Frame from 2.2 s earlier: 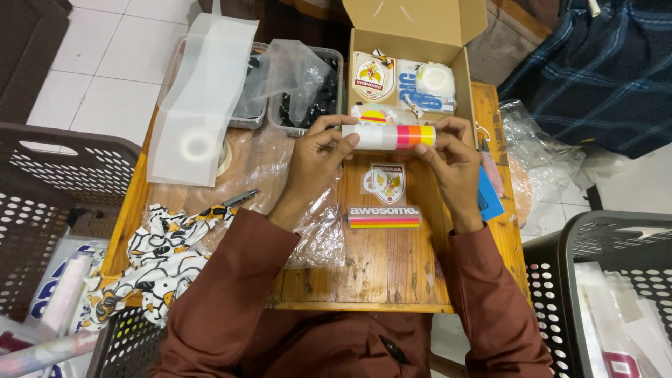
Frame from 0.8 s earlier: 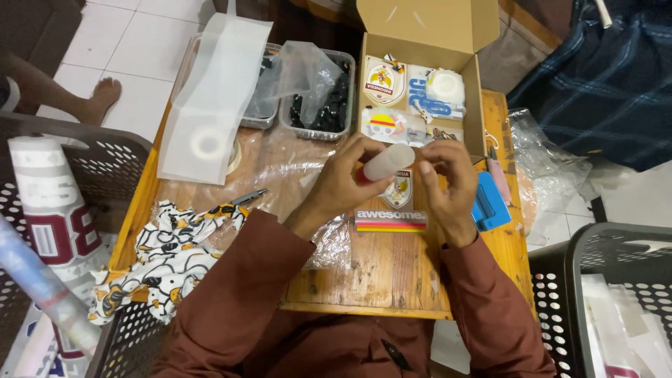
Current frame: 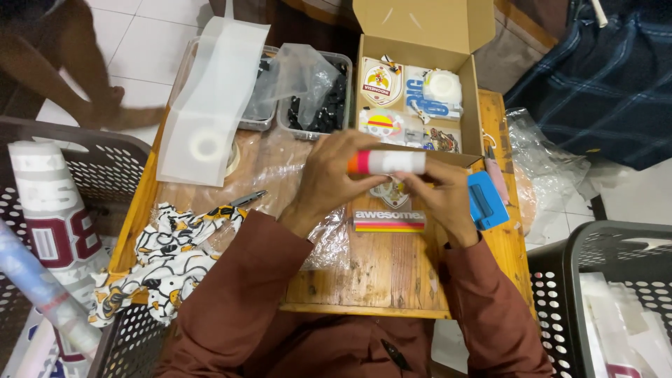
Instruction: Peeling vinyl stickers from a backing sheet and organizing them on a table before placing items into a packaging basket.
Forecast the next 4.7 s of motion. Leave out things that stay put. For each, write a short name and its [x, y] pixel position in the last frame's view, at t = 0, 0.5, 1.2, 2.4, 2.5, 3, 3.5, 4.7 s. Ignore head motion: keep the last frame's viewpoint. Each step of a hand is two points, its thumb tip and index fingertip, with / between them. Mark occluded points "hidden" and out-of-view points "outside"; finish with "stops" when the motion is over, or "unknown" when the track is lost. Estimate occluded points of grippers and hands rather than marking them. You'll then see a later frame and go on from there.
rolled white sticker sheet with pink, orange and yellow stripes: [382, 163] [402, 147] [401, 143] [397, 144] [397, 145] [397, 143] [387, 150] [379, 158]
left hand: [386, 176]/[375, 143] [374, 150]/[366, 148] [375, 154]/[371, 150] [368, 150]/[369, 147] [368, 150]/[370, 146] [369, 150]/[369, 144] [379, 172]/[382, 135] [374, 161]/[382, 150]
right hand: [395, 175]/[399, 174] [420, 156]/[423, 153] [424, 155]/[426, 150] [421, 157]/[422, 151] [421, 156]/[421, 150] [420, 157]/[420, 148] [404, 168]/[404, 161] [375, 189]/[397, 140]

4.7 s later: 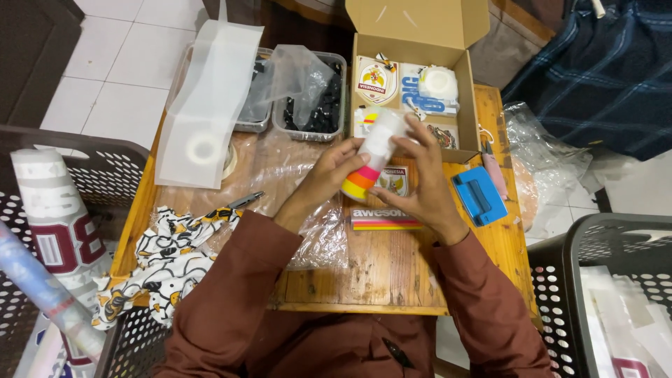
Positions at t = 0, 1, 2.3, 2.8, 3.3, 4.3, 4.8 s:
rolled white sticker sheet with pink, orange and yellow stripes: [374, 155] [378, 168] [359, 149] [369, 147] [375, 175] [370, 261] [373, 264]
left hand: [369, 159]/[378, 147] [382, 183]/[383, 164] [379, 170]/[367, 143] [373, 173]/[371, 149] [367, 198]/[375, 165] [340, 280]/[339, 268] [345, 286]/[343, 277]
right hand: [370, 186]/[391, 137] [402, 157]/[408, 134] [404, 158]/[403, 139] [405, 157]/[406, 136] [407, 173]/[411, 155] [399, 265]/[399, 264] [399, 266]/[394, 268]

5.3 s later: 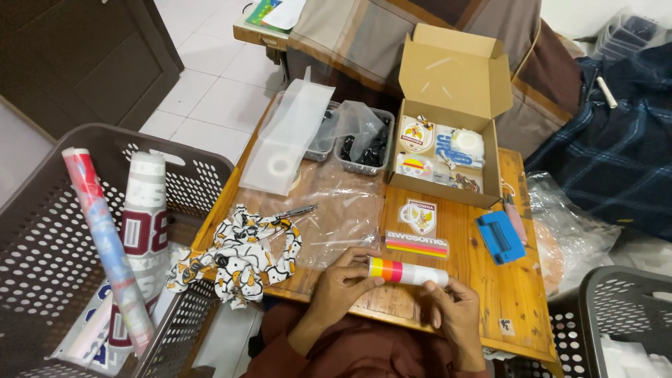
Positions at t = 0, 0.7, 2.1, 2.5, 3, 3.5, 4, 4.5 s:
right hand: [427, 284]/[423, 289] [429, 284]/[425, 285] [431, 285]/[434, 278] [420, 286]/[420, 272] stops

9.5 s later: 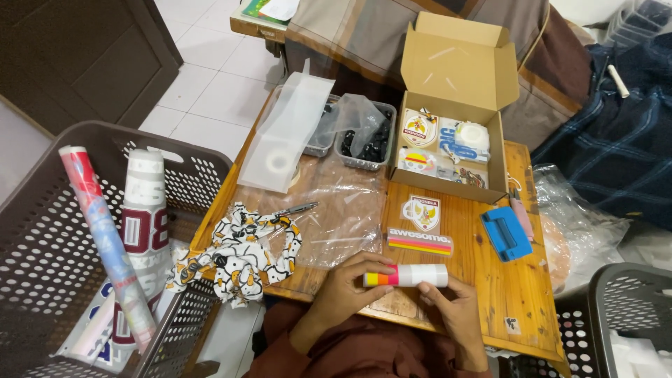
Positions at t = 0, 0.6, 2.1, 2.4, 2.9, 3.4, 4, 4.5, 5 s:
left hand: [391, 290]/[393, 273] [391, 290]/[393, 273] [391, 288]/[392, 272] [390, 288]/[389, 273] [390, 287]/[378, 273] [389, 288]/[388, 270] [396, 304]/[399, 272] [408, 300]/[404, 275] [407, 295]/[404, 277]
right hand: [421, 285]/[420, 277] [421, 285]/[420, 281] [420, 287]/[420, 277] [419, 287]/[420, 274] [420, 286]/[420, 274] [418, 287]/[418, 276] [417, 290]/[432, 262] [423, 289]/[434, 269] [422, 288]/[428, 273]

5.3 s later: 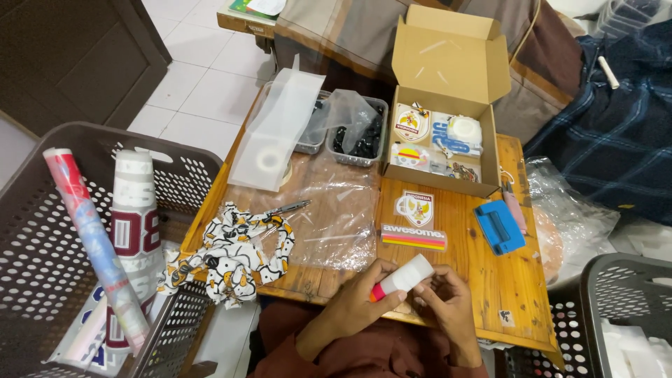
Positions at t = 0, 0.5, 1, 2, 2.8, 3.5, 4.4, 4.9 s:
rolled white sticker sheet with pink, orange and yellow stripes: [398, 280] [392, 279] [390, 287] [394, 291] [395, 284] [396, 247] [403, 255] [408, 260]
left hand: [403, 295]/[398, 276] [399, 291]/[396, 273] [399, 298]/[391, 277] [399, 309]/[395, 286] [399, 296]/[392, 276] [415, 259]/[399, 246] [410, 263]/[412, 259] [408, 241]/[420, 279]
right hand: [416, 286]/[422, 277] [415, 284]/[420, 278] [415, 283]/[421, 283] [420, 296]/[422, 281] [413, 298]/[413, 288] [446, 278]/[452, 266] [418, 281]/[436, 247] [385, 313]/[439, 224]

